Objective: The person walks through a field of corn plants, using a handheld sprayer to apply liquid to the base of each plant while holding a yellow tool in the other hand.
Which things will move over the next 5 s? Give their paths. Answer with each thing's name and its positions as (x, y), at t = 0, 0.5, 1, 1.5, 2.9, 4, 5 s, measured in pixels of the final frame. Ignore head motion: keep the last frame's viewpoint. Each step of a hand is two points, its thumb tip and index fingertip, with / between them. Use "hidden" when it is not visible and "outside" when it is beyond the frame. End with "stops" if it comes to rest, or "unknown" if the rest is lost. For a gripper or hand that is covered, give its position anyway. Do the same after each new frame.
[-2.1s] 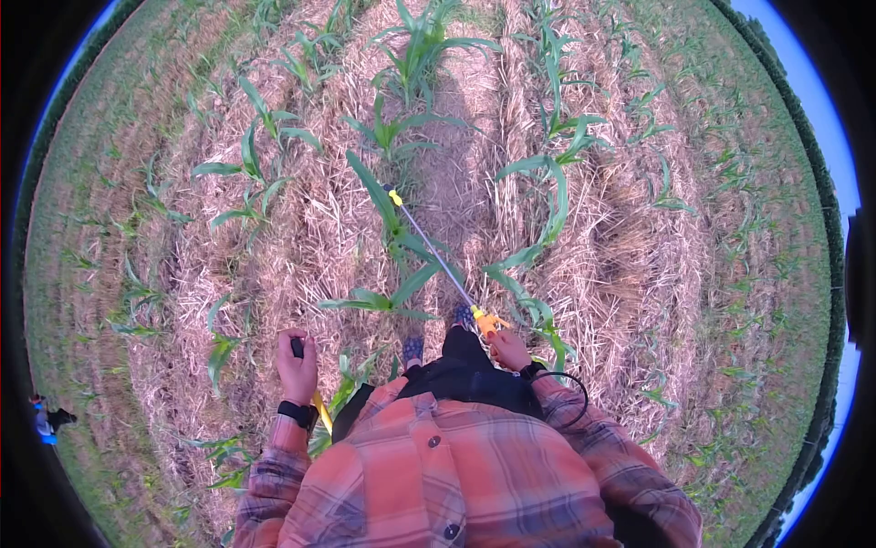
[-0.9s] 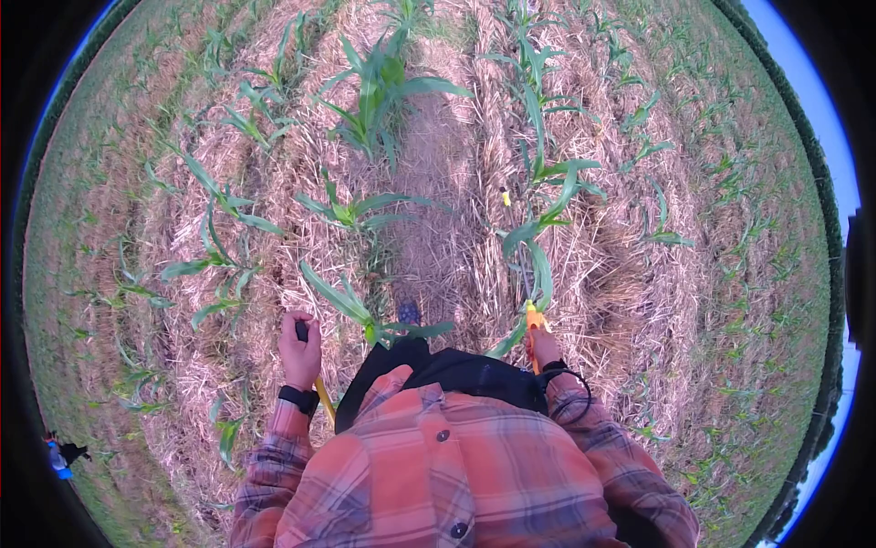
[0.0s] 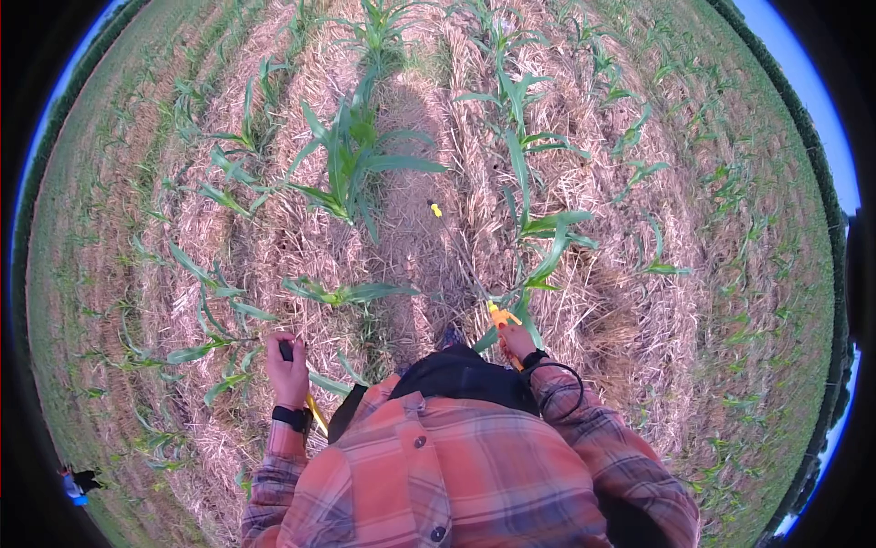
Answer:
spray wand with yellow trigger handle and nozzle: (476, 279) (548, 224) (460, 163) (430, 125) (406, 49) (499, 17) outside
yellow pump lever with black grip: (311, 403) (327, 309) (310, 216) (305, 162) (322, 50) outside outside
left hand: (299, 344)/(293, 341) (324, 250)/(319, 244) (313, 175)/(309, 172) (301, 128)/(297, 125) (326, 38)/(322, 37) outside outside
right hand: (500, 325)/(499, 337) (552, 266)/(544, 277) (488, 203)/(488, 214) (463, 153)/(464, 167) (440, 57)/(444, 67) (504, 29)/(501, 35) outside

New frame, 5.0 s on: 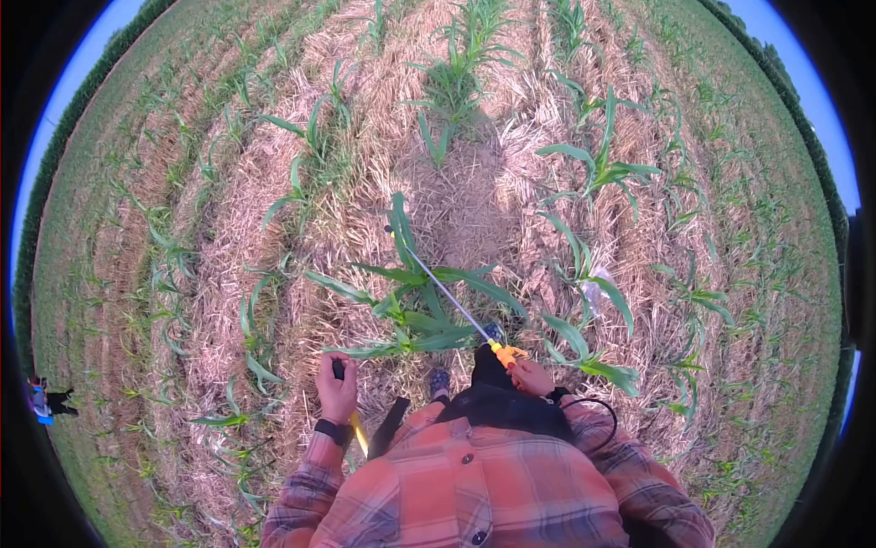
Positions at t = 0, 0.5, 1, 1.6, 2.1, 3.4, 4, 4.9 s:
spray wand with yellow trigger handle and nozzle: (461, 308) (548, 254) (615, 236) (518, 161) (486, 123) (566, 66) (501, 21) (582, 36)
yellow pump lever with black grip: (355, 419) (407, 312) (435, 235) (408, 150) (414, 109) (477, 16) outside outside
left hand: (351, 363)/(346, 362) (406, 254)/(402, 252) (437, 192)/(433, 188) (412, 122)/(409, 119) (412, 84)/(409, 82) (480, 12)/(478, 11) outside outside
right hand: (512, 365)/(511, 375) (564, 303)/(561, 314) (611, 270)/(604, 278) (549, 194)/(546, 208) (529, 148)/(530, 163) (573, 79)/(570, 84) (530, 31)/(531, 40) (582, 43)/(579, 45)

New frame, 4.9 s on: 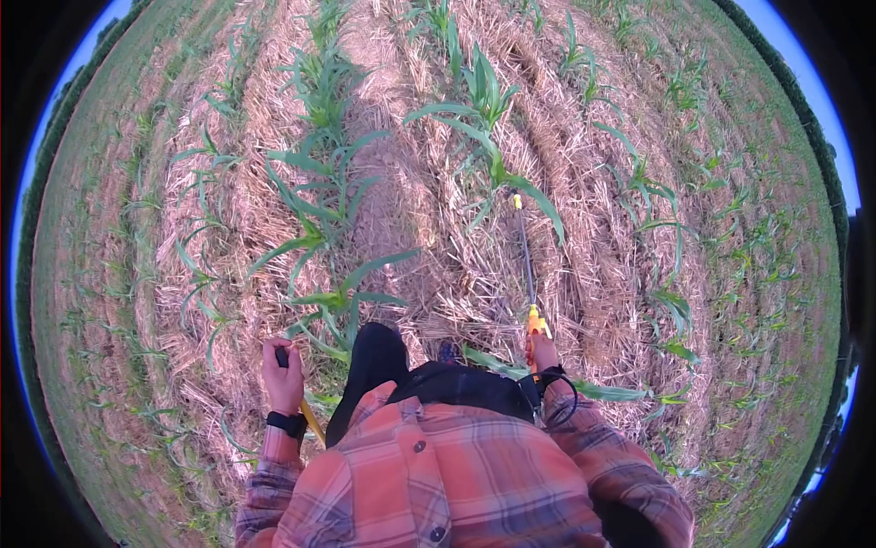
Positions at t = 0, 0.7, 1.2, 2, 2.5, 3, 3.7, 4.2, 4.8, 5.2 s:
spray wand with yellow trigger handle and nozzle: (530, 281) (370, 197) (389, 146) (450, 84) (349, 59) (366, 40) (432, 13) (355, 13) outside outside
yellow pump lever with black grip: (305, 408) (246, 275) (254, 200) (293, 116) (265, 93) (279, 52) (300, 17) (298, 28) outside outside
left hand: (295, 349)/(289, 345) (248, 230)/(244, 228) (253, 162)/(249, 161) (293, 95)/(289, 94) (267, 79)/(264, 79) (275, 44)/(273, 42) (298, 14)/(295, 13) (298, 23)/(296, 23) outside outside
right hand: (532, 334)/(527, 340) (417, 236)/(425, 249) (429, 179)/(433, 192) (466, 108)/(464, 118) (384, 65)/(388, 74) (395, 50)/(398, 57) (440, 24)/(438, 30) (383, 13)/(386, 19) outside/(395, 5) outside

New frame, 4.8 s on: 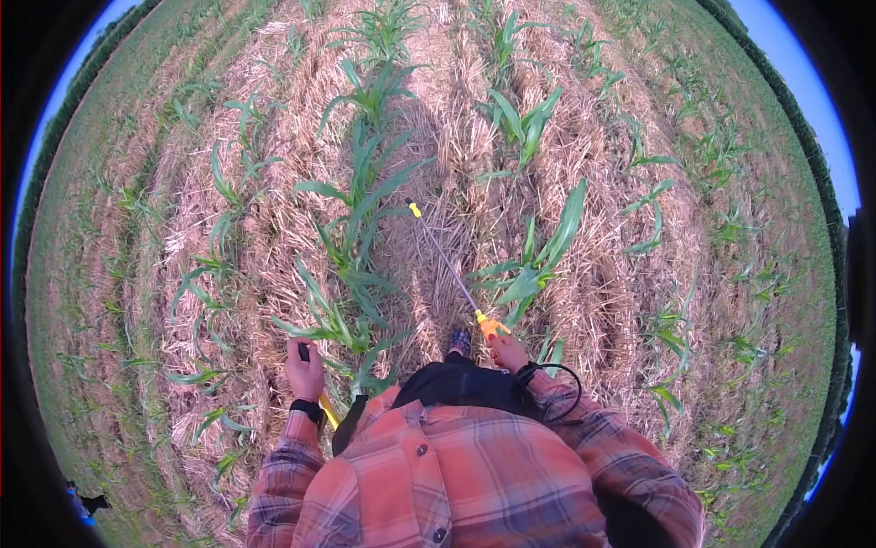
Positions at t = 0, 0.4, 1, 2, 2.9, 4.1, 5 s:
spray wand with yellow trigger handle and nozzle: (458, 281) (542, 246) (489, 191) (453, 106) (482, 65) (475, 25) (433, 3)
yellow pump lever with black grip: (323, 400) (350, 338) (328, 235) (333, 130) (345, 66) (372, 11) outside
left hand: (311, 346)/(306, 345) (345, 282)/(338, 278) (329, 193)/(325, 191) (335, 106)/(331, 104) (351, 52)/(348, 51) (373, 4)/(371, 4) outside
right hand: (490, 338)/(489, 349) (548, 295)/(543, 302) (508, 230)/(506, 244) (481, 133)/(482, 141) (491, 82)/(489, 91) (484, 36)/(482, 40) (451, 6)/(451, 11)

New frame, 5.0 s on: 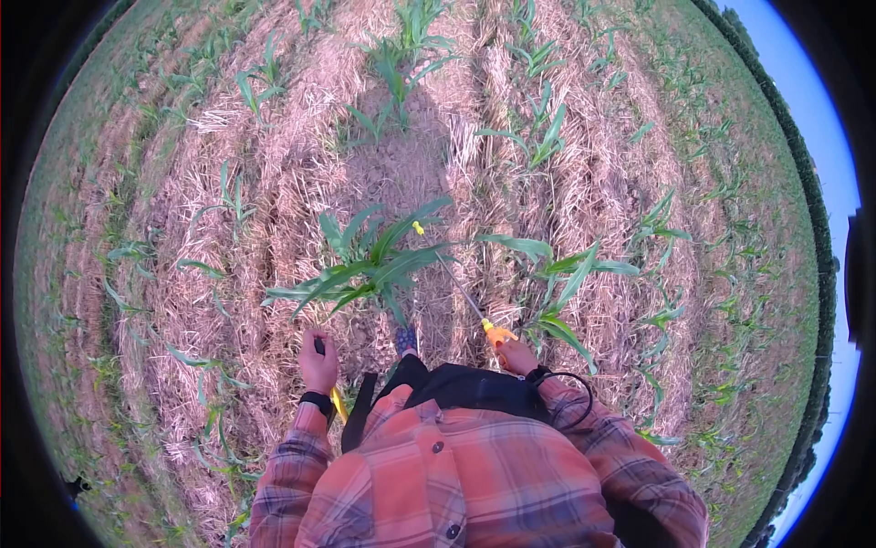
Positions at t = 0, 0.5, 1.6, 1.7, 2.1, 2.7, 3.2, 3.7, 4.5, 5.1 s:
spray wand with yellow trigger handle and nozzle: (464, 292) (443, 249) (510, 165) (488, 151) (435, 139) (516, 98) (558, 81) (473, 42) (497, 26) (524, 9)
yellow pump lever with black grip: (335, 395) (329, 335) (366, 168) (363, 159) (345, 108) (411, 74) (407, 50) (382, 22) outside outside
left hand: (328, 341)/(324, 339) (316, 274)/(312, 271) (368, 130)/(365, 129) (366, 125)/(363, 124) (345, 86)/(341, 83) (410, 53)/(408, 51) (408, 35)/(404, 34) (384, 12)/(381, 10) outside outside
right hand: (498, 344)/(497, 357) (487, 296)/(491, 309) (529, 201)/(527, 215) (517, 185)/(516, 200) (488, 164)/(493, 177) (533, 127)/(532, 135) (557, 102)/(552, 107) (492, 58)/(492, 64) (509, 40)/(509, 44) (526, 19)/(524, 23)

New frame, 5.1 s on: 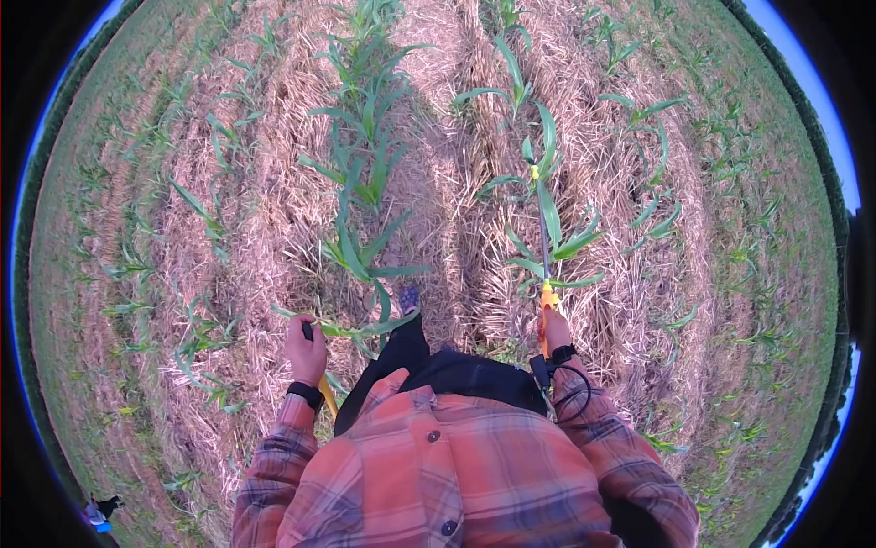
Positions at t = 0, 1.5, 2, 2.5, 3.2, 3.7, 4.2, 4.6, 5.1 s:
spray wand with yellow trigger handle and nozzle: (545, 255) (527, 121) (451, 93) (450, 71) (516, 25) (436, 18) (434, 4) outside outside
yellow pump lever with black grip: (323, 384) (309, 159) (301, 117) (325, 56) (362, 22) (349, 1) outside outside outside
left hand: (315, 323)/(310, 319) (314, 122)/(311, 120) (307, 93)/(304, 91) (327, 38)/(324, 37) (363, 11)/(361, 10) outside outside outside outside
right hand: (545, 307)/(539, 317) (530, 160)/(524, 170) (472, 121)/(472, 131) (475, 92)/(478, 101) (519, 43)/(515, 49) (463, 25)/(466, 33) (460, 9)/(465, 16) outside outside

